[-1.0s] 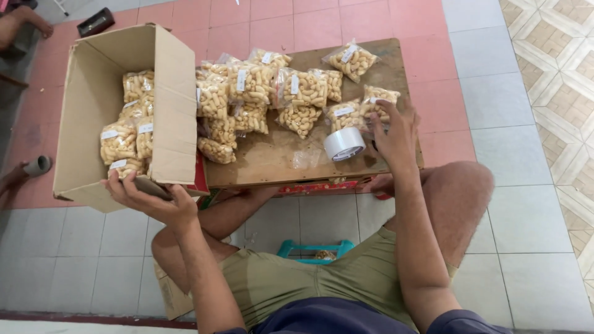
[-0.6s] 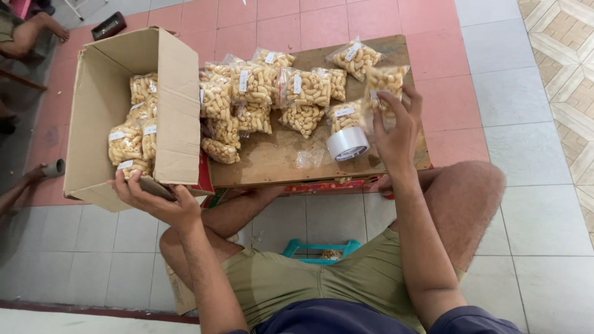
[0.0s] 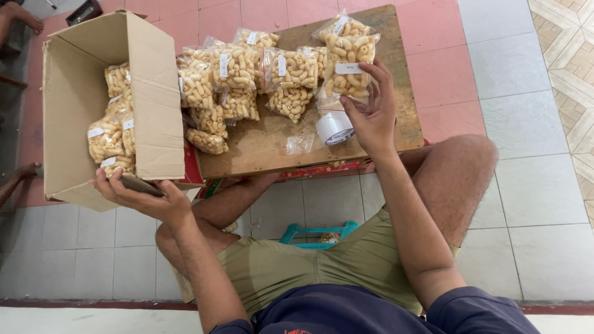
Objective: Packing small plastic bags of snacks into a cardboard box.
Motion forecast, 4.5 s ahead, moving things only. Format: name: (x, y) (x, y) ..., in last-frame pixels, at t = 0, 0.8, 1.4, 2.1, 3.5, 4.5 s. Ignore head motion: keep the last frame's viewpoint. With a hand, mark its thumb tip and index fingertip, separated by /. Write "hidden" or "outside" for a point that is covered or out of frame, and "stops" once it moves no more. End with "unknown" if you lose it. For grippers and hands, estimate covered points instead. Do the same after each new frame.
small clear plastic bag of snacks: (348, 67) (322, 84) (280, 144) (285, 136) (296, 144) (281, 151)
left hand: (156, 181)/(120, 170) (149, 181)/(120, 172) (280, 141)/(267, 134) (287, 142)/(278, 128) (295, 148)/(291, 137) (268, 146)/(276, 139)
right hand: (341, 96)/(361, 67) (326, 112)/(342, 78) (291, 141)/(291, 114) (302, 131)/(298, 129) (306, 131)/(294, 143) (288, 162)/(276, 144)

